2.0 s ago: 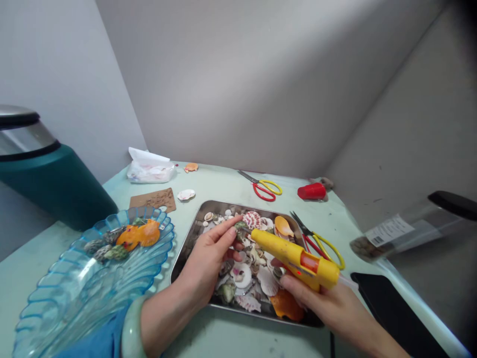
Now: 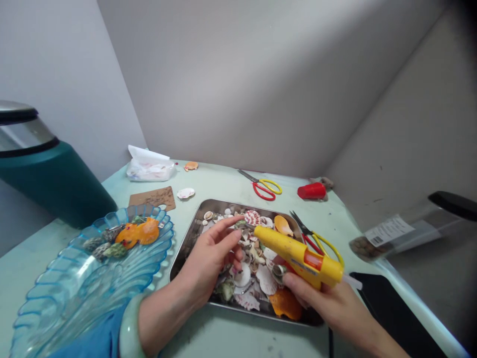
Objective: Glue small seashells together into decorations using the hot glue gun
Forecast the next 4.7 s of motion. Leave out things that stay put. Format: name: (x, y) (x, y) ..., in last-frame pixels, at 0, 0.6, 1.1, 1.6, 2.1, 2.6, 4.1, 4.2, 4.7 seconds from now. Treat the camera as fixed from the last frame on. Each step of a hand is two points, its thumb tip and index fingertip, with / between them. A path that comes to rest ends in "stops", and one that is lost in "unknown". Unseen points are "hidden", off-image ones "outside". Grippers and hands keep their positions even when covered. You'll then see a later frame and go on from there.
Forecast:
small green seashell decoration: (241, 228) (241, 228) (240, 228) (241, 229) (239, 227) (238, 225) (243, 235) stops
left hand: (243, 230)/(245, 217) (245, 232)/(244, 216) (246, 233)/(243, 216) (246, 234)/(244, 217) (244, 233)/(239, 215) (243, 231)/(239, 213) (243, 230)/(245, 234) (244, 232)/(246, 235) (241, 233)/(246, 224)
right hand: (284, 273)/(273, 262) (282, 274)/(272, 264) (281, 277)/(273, 265) (282, 276)/(273, 264) (282, 279)/(272, 264) (282, 272)/(273, 263) (280, 278)/(276, 275) (280, 277)/(278, 277) (280, 280)/(274, 270)

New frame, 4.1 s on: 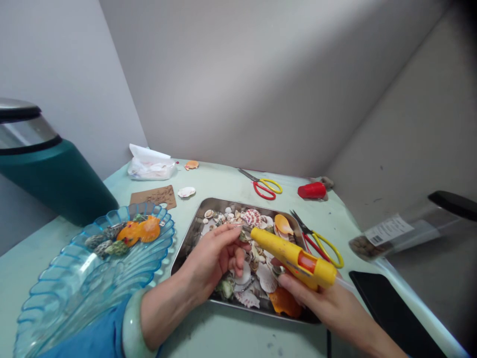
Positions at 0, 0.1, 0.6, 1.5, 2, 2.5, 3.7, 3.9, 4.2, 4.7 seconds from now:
yellow hot glue gun: (294, 258) (295, 258) (293, 260) (311, 247) (308, 229) (299, 236) (302, 238) stops
small green seashell decoration: (244, 234) (245, 235) (245, 236) (246, 229) (258, 239) (261, 248) (266, 260) stops
left hand: (243, 228)/(245, 233) (244, 230)/(246, 233) (242, 232)/(246, 223) (246, 233)/(247, 221) (262, 251)/(259, 232) (269, 260)/(267, 242) (269, 273)/(279, 253) stops
right hand: (280, 275)/(275, 273) (279, 275)/(278, 275) (279, 278)/(274, 268) (287, 263)/(281, 255) (280, 241)/(283, 233) (271, 249)/(273, 241) (275, 254)/(274, 244) (276, 255)/(275, 246) (275, 253)/(275, 242) (277, 253)/(276, 242)

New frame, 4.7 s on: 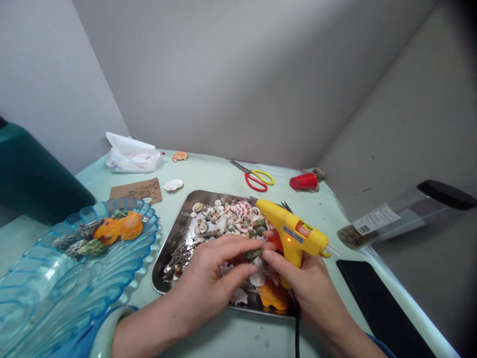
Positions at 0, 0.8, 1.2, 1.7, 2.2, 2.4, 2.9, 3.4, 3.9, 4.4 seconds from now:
yellow hot glue gun: (292, 232) (292, 230) (294, 230) (292, 231) (293, 229) (304, 229) (295, 249) (288, 255) stops
small green seashell decoration: (253, 255) (253, 255) (253, 250) (253, 254) (254, 252) (243, 233) (226, 218) (229, 223) (227, 223) (226, 221)
left hand: (257, 266)/(267, 244) (256, 265)/(267, 244) (256, 264)/(263, 242) (256, 265)/(266, 246) (254, 263)/(264, 242) (244, 240)/(244, 225) (231, 224)/(231, 209) (232, 231)/(237, 212) (226, 229)/(236, 213) (223, 226)/(233, 212)
right hand: (266, 248)/(265, 236) (265, 247)/(265, 236) (267, 247)/(266, 237) (265, 249)/(265, 237) (268, 247)/(267, 238) (281, 244)/(273, 237) (278, 273)/(266, 260) (270, 278)/(262, 274) (270, 277)/(260, 267) (270, 275)/(263, 266)

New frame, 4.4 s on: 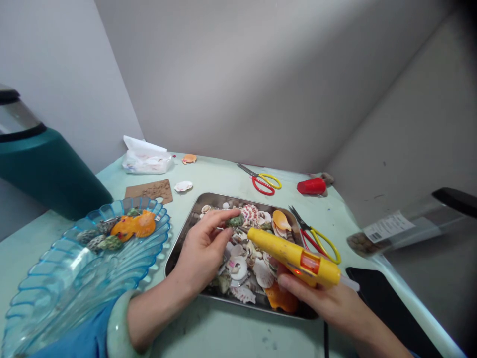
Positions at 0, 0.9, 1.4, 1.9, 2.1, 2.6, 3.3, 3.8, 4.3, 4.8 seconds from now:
left hand: (233, 227)/(242, 214) (236, 227)/(239, 212) (238, 224)/(238, 211) (238, 223)/(238, 212) (240, 226)/(241, 211) (239, 228)/(243, 213) (235, 222)/(237, 210) (239, 224)/(237, 216) (242, 227)/(238, 221) (244, 229)/(239, 221)

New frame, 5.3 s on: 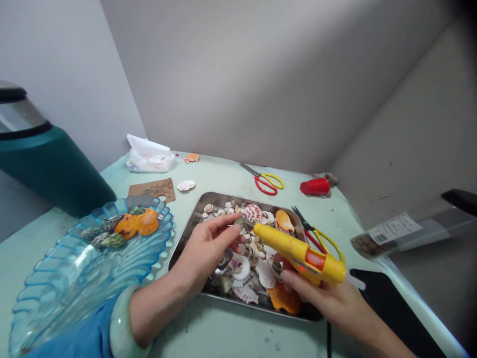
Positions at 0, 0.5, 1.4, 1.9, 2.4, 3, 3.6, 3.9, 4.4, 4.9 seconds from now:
yellow hot glue gun: (301, 254) (300, 252) (291, 262) (293, 262) (295, 261) (294, 261) (298, 259) (299, 259) (303, 254) (300, 257)
small green seashell decoration: (242, 226) (239, 222) (241, 228) (236, 225) (232, 224) (235, 225) (236, 227) (239, 230) stops
left hand: (245, 226)/(244, 216) (241, 219)/(241, 217) (246, 222)/(237, 225) (237, 215)/(234, 223) (234, 213)/(232, 225) (233, 221)/(240, 215) (235, 222)/(241, 217) (237, 222)/(245, 216) stops

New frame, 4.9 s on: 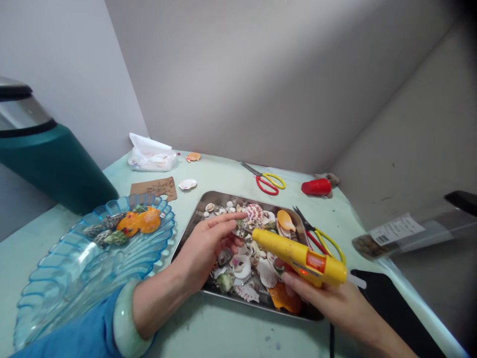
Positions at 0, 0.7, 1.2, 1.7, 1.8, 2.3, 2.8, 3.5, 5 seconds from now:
yellow hot glue gun: (301, 257) (270, 257) (264, 267) stops
small green seashell decoration: (242, 230) (231, 215) (239, 222) (240, 216) (242, 215) (244, 222) stops
left hand: (240, 222)/(248, 215) (230, 218)/(229, 210) (243, 224)/(244, 209) (243, 222)/(243, 207) (245, 224)/(247, 205) (242, 217)/(250, 210) (243, 220)/(251, 213) stops
right hand: (284, 275)/(276, 269) (281, 273)/(269, 249) (266, 233)/(264, 227) (255, 220)/(260, 227) (255, 220)/(260, 229) (255, 222)/(258, 230) (257, 221)/(260, 231) (257, 220)/(255, 227) (255, 223)/(258, 232)

